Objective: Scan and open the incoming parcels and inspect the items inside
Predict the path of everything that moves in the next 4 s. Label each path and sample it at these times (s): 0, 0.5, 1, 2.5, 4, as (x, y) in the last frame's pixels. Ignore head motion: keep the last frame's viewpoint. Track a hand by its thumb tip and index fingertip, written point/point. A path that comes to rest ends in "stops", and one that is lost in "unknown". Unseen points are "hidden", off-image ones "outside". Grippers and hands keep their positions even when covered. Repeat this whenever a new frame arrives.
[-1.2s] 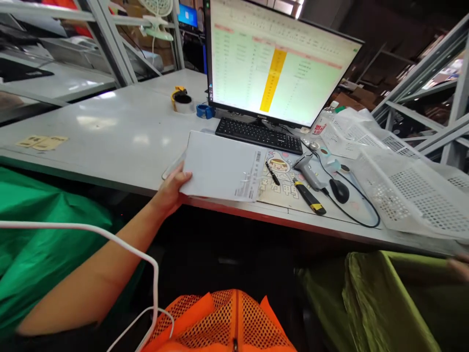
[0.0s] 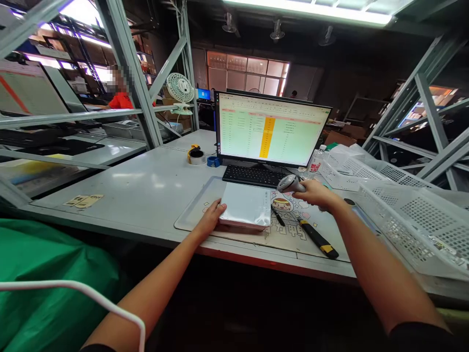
gray handheld barcode scanner: (292, 185) (318, 195) (319, 204) (319, 204) hidden
right hand: (293, 197)/(296, 195) (306, 192)/(311, 192) (274, 190)/(280, 184) unknown

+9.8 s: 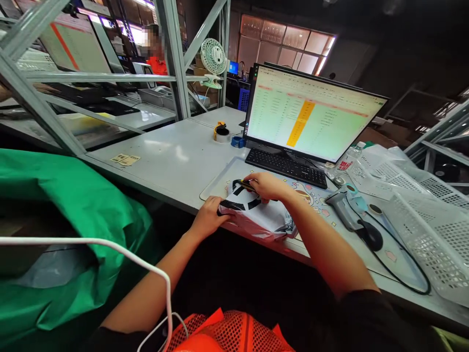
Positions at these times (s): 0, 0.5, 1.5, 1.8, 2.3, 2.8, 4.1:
black and yellow utility knife: (248, 186) (323, 216) (329, 227) stops
left hand: (230, 215)/(227, 204) (242, 214)/(230, 207) (265, 206)/(257, 213) (266, 213)/(263, 214) (266, 205)/(265, 206) (267, 208)/(259, 213) (224, 228)/(229, 229)
right hand: (253, 182)/(245, 184) (327, 218)/(319, 211) (264, 204)/(256, 188) (271, 198)/(262, 190) (276, 198)/(266, 188) (272, 198)/(262, 190) (259, 186)/(256, 182)

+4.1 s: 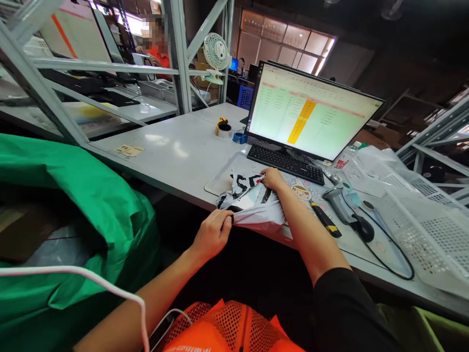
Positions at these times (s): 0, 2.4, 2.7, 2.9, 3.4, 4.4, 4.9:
gray handheld barcode scanner: (338, 204) (338, 204) (338, 204) (338, 204) (332, 191) (335, 187) (337, 200)
glossy pastel product box: (248, 192) (253, 182) (267, 188) (270, 194) (270, 196) (265, 186) (262, 179)
left hand: (230, 215)/(235, 216) (237, 171)/(238, 172) (255, 198)/(249, 177) (245, 197)/(256, 184) (245, 201)/(253, 182) (244, 196)/(244, 176) (251, 191)/(240, 177)

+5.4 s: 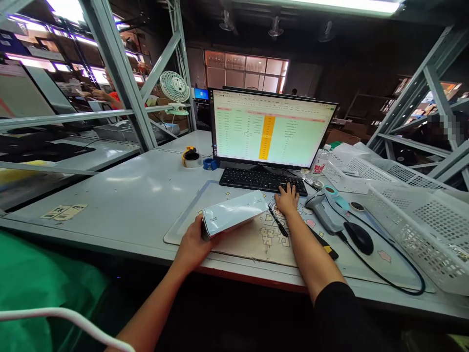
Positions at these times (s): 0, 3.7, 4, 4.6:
gray handheld barcode scanner: (324, 212) (324, 212) (322, 209) (315, 200)
gray parcel with red stripe and white label: hidden (204, 212) (246, 236) (246, 235)
left hand: (221, 232)/(209, 217) (157, 195)/(178, 215) (223, 234)/(223, 217) (234, 254)/(228, 220)
right hand: (276, 194)/(280, 187) (285, 233)/(279, 223) (335, 217)/(334, 209) (312, 210)/(320, 214)

